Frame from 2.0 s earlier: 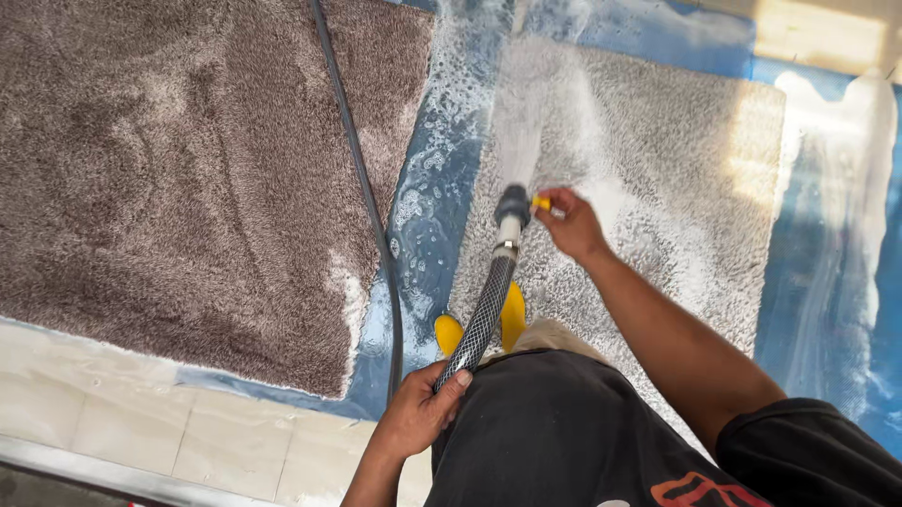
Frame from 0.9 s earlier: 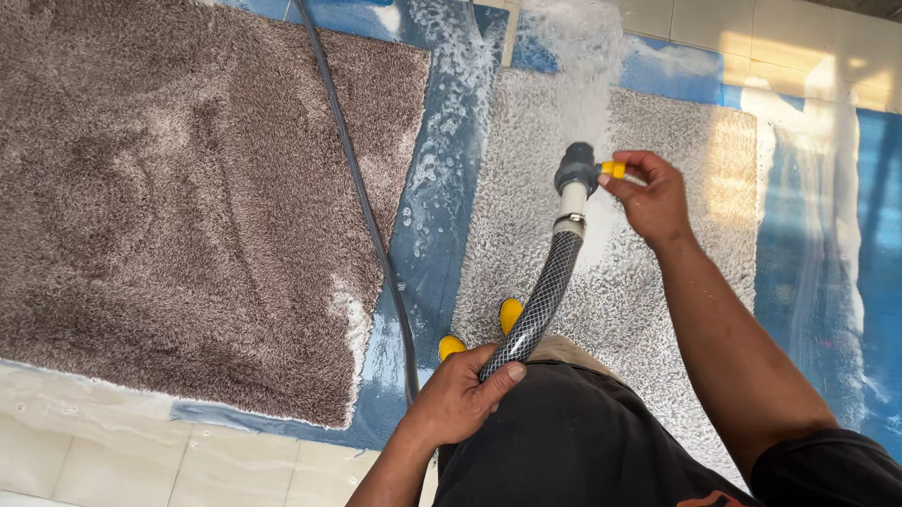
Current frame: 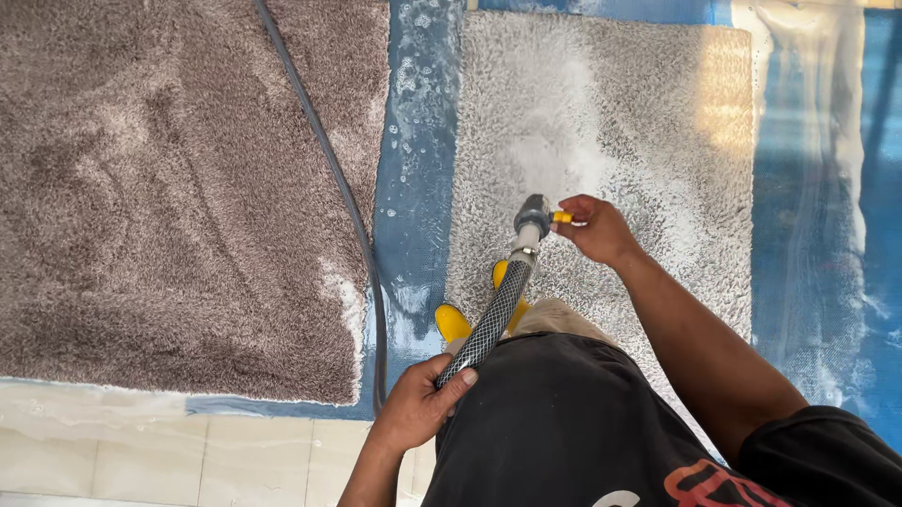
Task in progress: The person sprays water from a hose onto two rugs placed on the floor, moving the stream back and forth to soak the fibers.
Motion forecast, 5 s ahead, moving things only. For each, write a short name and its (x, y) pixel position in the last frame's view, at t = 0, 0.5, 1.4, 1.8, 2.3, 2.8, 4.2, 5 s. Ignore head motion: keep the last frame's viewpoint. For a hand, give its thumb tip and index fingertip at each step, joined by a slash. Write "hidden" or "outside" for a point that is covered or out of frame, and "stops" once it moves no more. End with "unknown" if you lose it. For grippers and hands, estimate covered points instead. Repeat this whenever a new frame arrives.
gray braided hose with yellow-valve nozzle: (507, 293) (550, 263) (539, 308) (544, 293) (537, 289) (527, 318) (569, 322) (680, 250)
left hand: (474, 373)/(465, 390) (517, 351)/(513, 360) (518, 345)/(503, 367) (515, 351)/(504, 370) (500, 356)/(488, 376) (492, 384)/(475, 403) (524, 380)/(495, 399) (671, 290)/(644, 306)
right hand: (553, 229)/(562, 210) (612, 177)/(623, 155) (587, 279)/(590, 266) (597, 244)/(604, 230) (596, 237)/(607, 221) (574, 273)/(584, 253) (639, 278)/(653, 261) (723, 221)/(732, 208)

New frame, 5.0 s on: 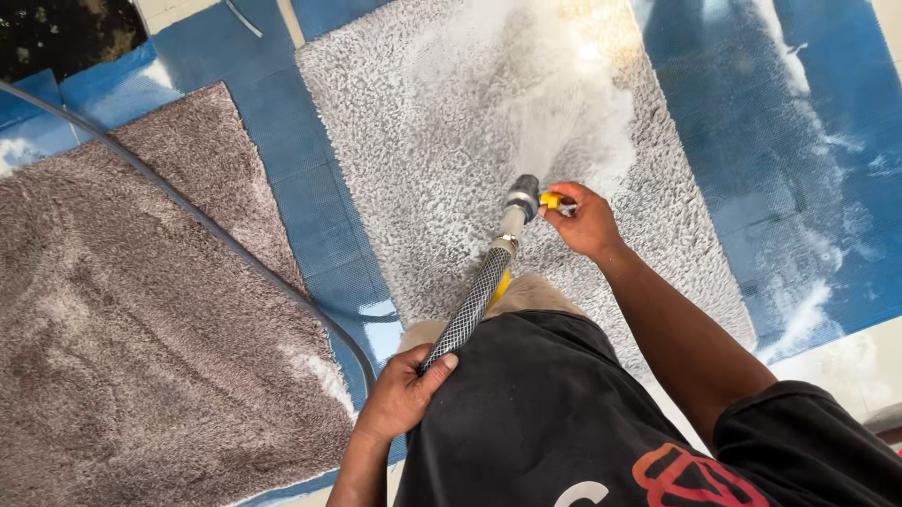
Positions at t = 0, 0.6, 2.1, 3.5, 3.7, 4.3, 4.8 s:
gray braided hose with yellow-valve nozzle: (486, 280) (467, 209) outside outside outside (303, 53) (331, 135)
left hand: (453, 358)/(448, 373) (440, 266)/(448, 281) outside outside outside (260, 25)/(287, 70) (300, 137)/(333, 168)
right hand: (542, 212)/(548, 191) (511, 142)/(516, 123) outside outside outside (327, 32)/(327, 27) (314, 94)/(312, 90)

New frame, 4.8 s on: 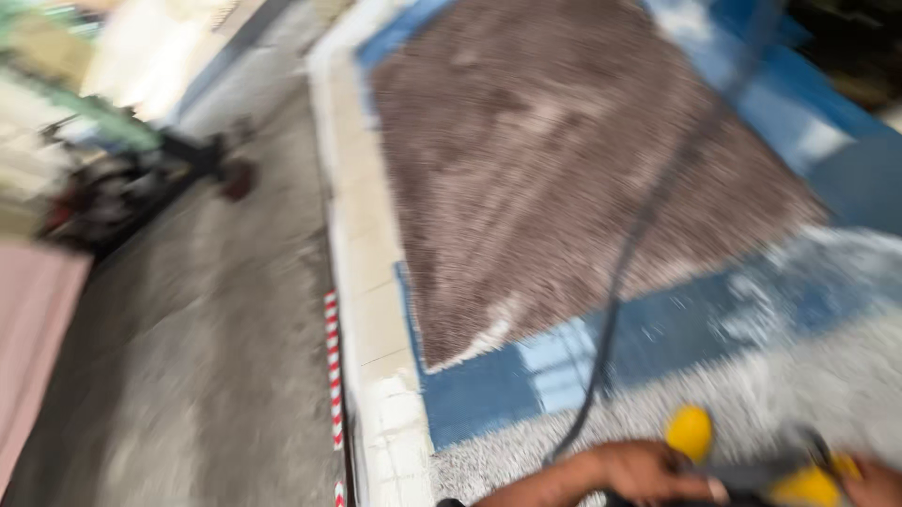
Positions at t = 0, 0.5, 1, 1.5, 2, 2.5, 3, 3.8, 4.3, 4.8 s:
gray braided hose with yellow-valve nozzle: (740, 475) (748, 455) (730, 499) outside outside outside outside outside outside outside
left hand: (705, 488)/(676, 499) (708, 482)/(677, 489) outside/(600, 506) outside/(698, 497) outside outside outside outside outside outside
right hand: (820, 431)/(830, 419) (817, 437)/(819, 431) outside outside outside outside outside outside outside outside

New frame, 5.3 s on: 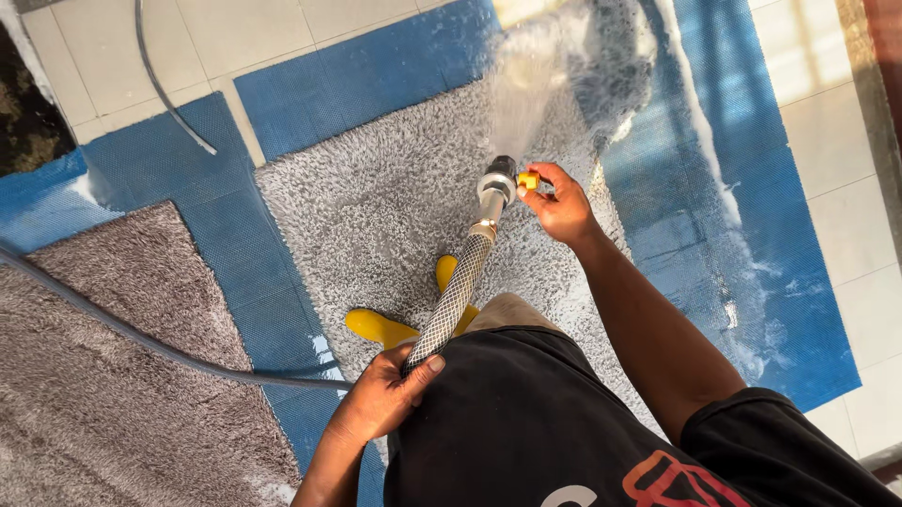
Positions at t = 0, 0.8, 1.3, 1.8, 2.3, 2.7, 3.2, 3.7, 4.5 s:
gray braided hose with yellow-valve nozzle: (464, 275) (439, 308) (431, 334) (420, 422) (369, 500) (378, 476) (410, 406) (438, 329) (464, 278)
left hand: (441, 360)/(440, 362) (433, 387)/(427, 414) (411, 431)/(412, 455) outside outside outside outside (422, 411)/(416, 432) (439, 335)/(427, 358)
right hand: (521, 191)/(527, 169) (473, 233)/(469, 213) (478, 245)/(483, 220) (463, 322)/(467, 297) (382, 394)/(380, 365) (396, 370)/(396, 341) (438, 325)/(437, 306) (478, 247)/(481, 228) (521, 229)/(528, 214)

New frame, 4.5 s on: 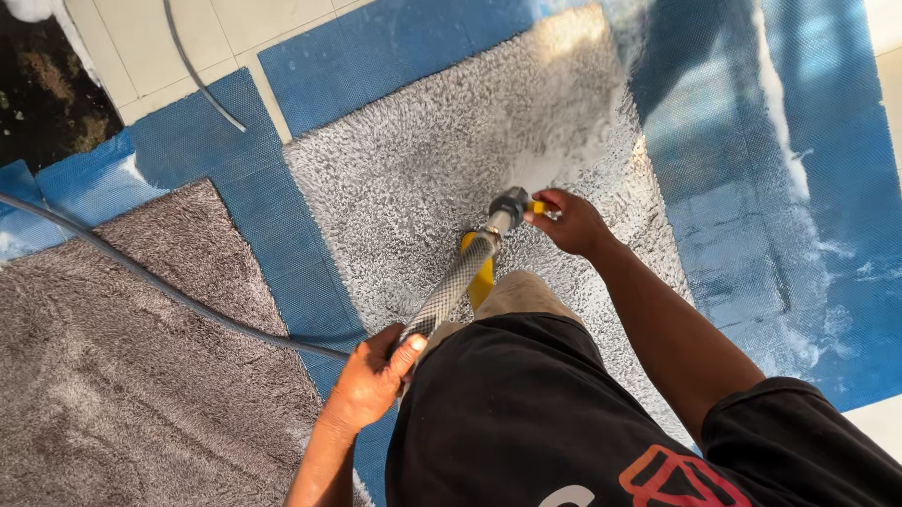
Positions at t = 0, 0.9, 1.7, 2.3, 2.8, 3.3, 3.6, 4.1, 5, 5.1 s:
gray braided hose with yellow-valve nozzle: (459, 273) (415, 49) outside (503, 74) (445, 250) (453, 318) (407, 393) (384, 489) outside outside
left hand: (422, 337)/(415, 355) (329, 26)/(332, 96) outside (430, 62)/(412, 104) (412, 292)/(412, 317) (411, 381)/(410, 392) (367, 481)/(378, 489) outside outside outside
right hand: (526, 219)/(536, 201) (535, 81)/(546, 88) outside/(600, 11) (601, 84)/(612, 90) (517, 220)/(528, 209) (527, 278)/(541, 263) (476, 319)/(487, 296) (441, 410)/(449, 387) (472, 441)/(482, 413) (474, 449)/(483, 419)

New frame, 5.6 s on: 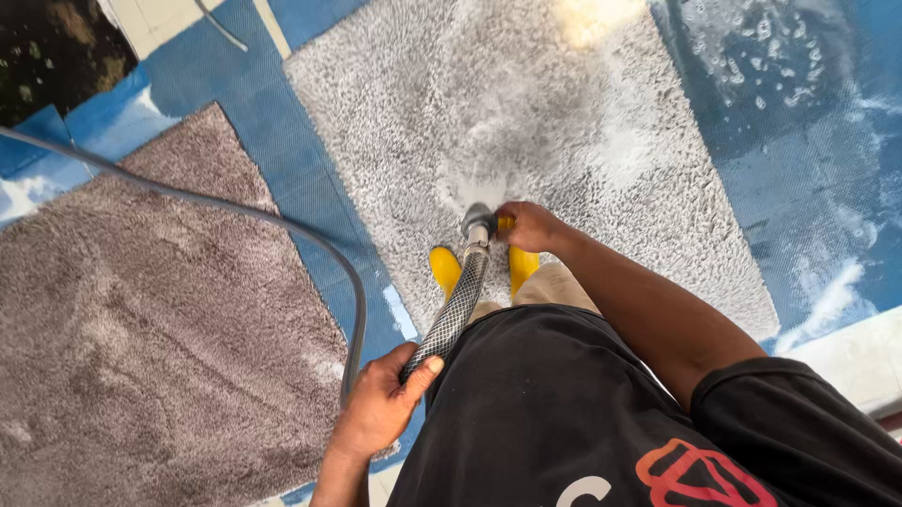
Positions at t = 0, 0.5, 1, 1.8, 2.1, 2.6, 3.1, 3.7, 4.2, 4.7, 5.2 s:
gray braided hose with yellow-valve nozzle: (467, 287) (497, 224) (445, 143) (402, 39) outside (437, 81) (481, 101) (574, 172) (644, 211) (649, 240) (574, 210)
left hand: (438, 362)/(423, 377) (476, 298)/(475, 311) (399, 187)/(408, 203) (340, 67)/(348, 103) (325, 19)/(342, 57) (370, 58)/(373, 98) (427, 82)/(426, 118) (551, 178)/(529, 204) (601, 237)/(565, 256) (597, 271)/(558, 290) (533, 243)/(520, 272)
right hand: (496, 239)/(498, 219) (537, 159)/(544, 132) (500, 100)/(509, 79) outside outside (526, 98)/(544, 70) (565, 112)/(588, 89) (640, 184)/(650, 169) (666, 205)/(651, 199) (657, 180)/(655, 169) (652, 226)/(644, 227)

